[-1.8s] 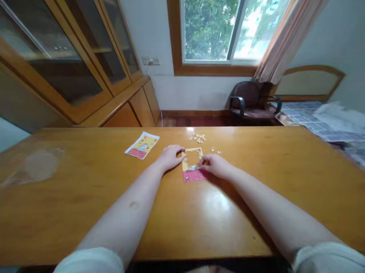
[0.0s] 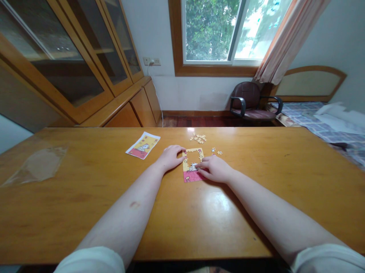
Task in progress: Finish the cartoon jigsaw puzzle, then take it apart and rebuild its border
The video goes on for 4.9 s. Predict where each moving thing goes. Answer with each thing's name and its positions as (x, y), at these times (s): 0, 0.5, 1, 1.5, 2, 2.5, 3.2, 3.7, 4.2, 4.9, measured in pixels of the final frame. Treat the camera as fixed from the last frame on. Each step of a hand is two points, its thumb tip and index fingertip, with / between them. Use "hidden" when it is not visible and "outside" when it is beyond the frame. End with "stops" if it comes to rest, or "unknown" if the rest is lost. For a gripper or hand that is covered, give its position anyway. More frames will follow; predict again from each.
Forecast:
small white and yellow jigsaw piece: hidden hidden hidden (219, 160) (217, 162) (209, 162) (205, 166) (203, 168) (202, 168) (200, 166)
right hand: (199, 171)/(197, 170) (198, 172)/(195, 168) (198, 168)/(195, 162) (220, 161)/(220, 158) (219, 164)/(217, 162) (211, 165)/(210, 164) (205, 166)/(207, 170) (205, 169)/(209, 175) (204, 169)/(202, 172) (203, 169)/(200, 168)

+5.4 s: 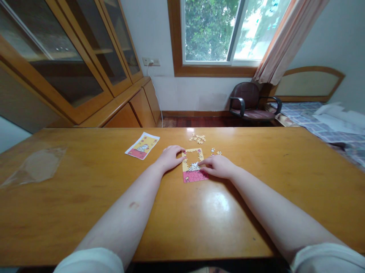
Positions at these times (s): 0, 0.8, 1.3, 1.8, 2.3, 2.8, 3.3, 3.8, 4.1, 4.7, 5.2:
small white jigsaw piece with dark lines: (212, 155) (212, 155) (212, 156) (204, 162) (197, 166) (198, 167) (194, 164) stops
right hand: (202, 169)/(198, 166) (216, 151)/(215, 152) (212, 158)/(212, 158) (205, 162)/(205, 162) (198, 167)/(199, 166) (200, 170)/(200, 173) (197, 174)/(194, 167) (197, 174)/(193, 164) (196, 174)/(194, 164) (196, 175)/(193, 161) (207, 153)/(207, 150)

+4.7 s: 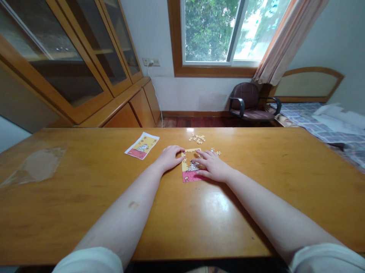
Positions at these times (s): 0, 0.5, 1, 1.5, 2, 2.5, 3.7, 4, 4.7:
small yellow and white jigsaw piece: (219, 152) (219, 153) (218, 153) (205, 158) (199, 166) (198, 167) (192, 166) (191, 166) (190, 164)
right hand: (195, 174)/(192, 161) (207, 153)/(206, 150) (219, 154)/(220, 154) (207, 159)/(205, 157) (201, 168)/(199, 167) (199, 170)/(198, 167) (196, 177)/(192, 167) (195, 179)/(191, 167) (194, 178)/(189, 165)

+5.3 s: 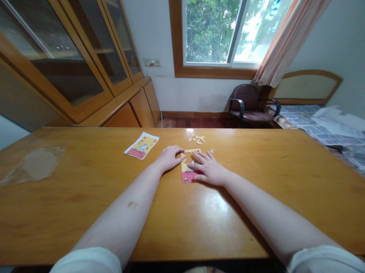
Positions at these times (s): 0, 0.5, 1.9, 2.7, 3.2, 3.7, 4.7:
left hand: (184, 157)/(184, 152) (183, 157)/(184, 153) (184, 157)/(184, 153) (183, 158)/(185, 152) (177, 157)/(183, 155) (177, 154)/(182, 153) (178, 153)/(182, 153)

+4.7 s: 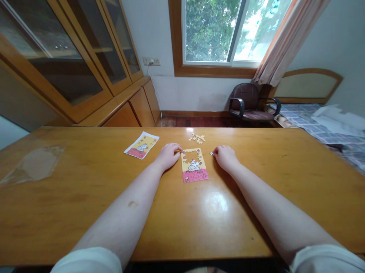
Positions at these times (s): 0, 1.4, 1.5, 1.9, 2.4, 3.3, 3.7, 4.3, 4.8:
small white jigsaw piece with dark marks: (212, 153) (200, 166) (200, 166) (198, 166) (198, 164) stops
left hand: (178, 153)/(182, 153) (179, 153)/(182, 150) (179, 153)/(182, 150) (182, 155)/(183, 150) (182, 155)/(183, 150) (192, 172)/(195, 169) (192, 172)/(196, 168) (190, 166)/(193, 162) (191, 166)/(193, 163)
right hand: (214, 154)/(214, 154) (201, 168)/(201, 170) (201, 168)/(200, 170) (200, 169)/(199, 169) (199, 167)/(198, 166) stops

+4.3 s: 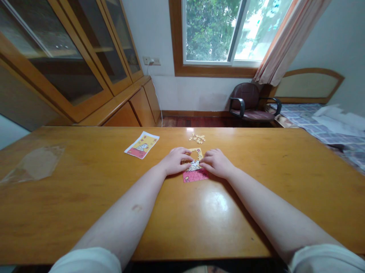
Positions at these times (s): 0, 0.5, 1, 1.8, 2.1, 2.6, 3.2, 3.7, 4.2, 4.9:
small yellow jigsaw piece: hidden hidden hidden hidden hidden hidden hidden (202, 141) (203, 144) (194, 163)
left hand: (191, 166)/(193, 162) (191, 166)/(193, 163) (191, 166)/(194, 162) (190, 167)/(195, 163) (191, 168)/(195, 162) (191, 168)/(195, 162) (189, 159)/(191, 157) (186, 156)/(189, 156) (186, 156)/(188, 156) (184, 156)/(185, 154)
right hand: (199, 165)/(200, 165) (198, 167)/(198, 166) (198, 168)/(197, 164) (201, 162)/(202, 164) (200, 163)/(200, 164) (200, 163)/(199, 164) (209, 148)/(208, 149) (200, 143)/(201, 142) (203, 146)/(204, 146) (196, 166)/(195, 166)

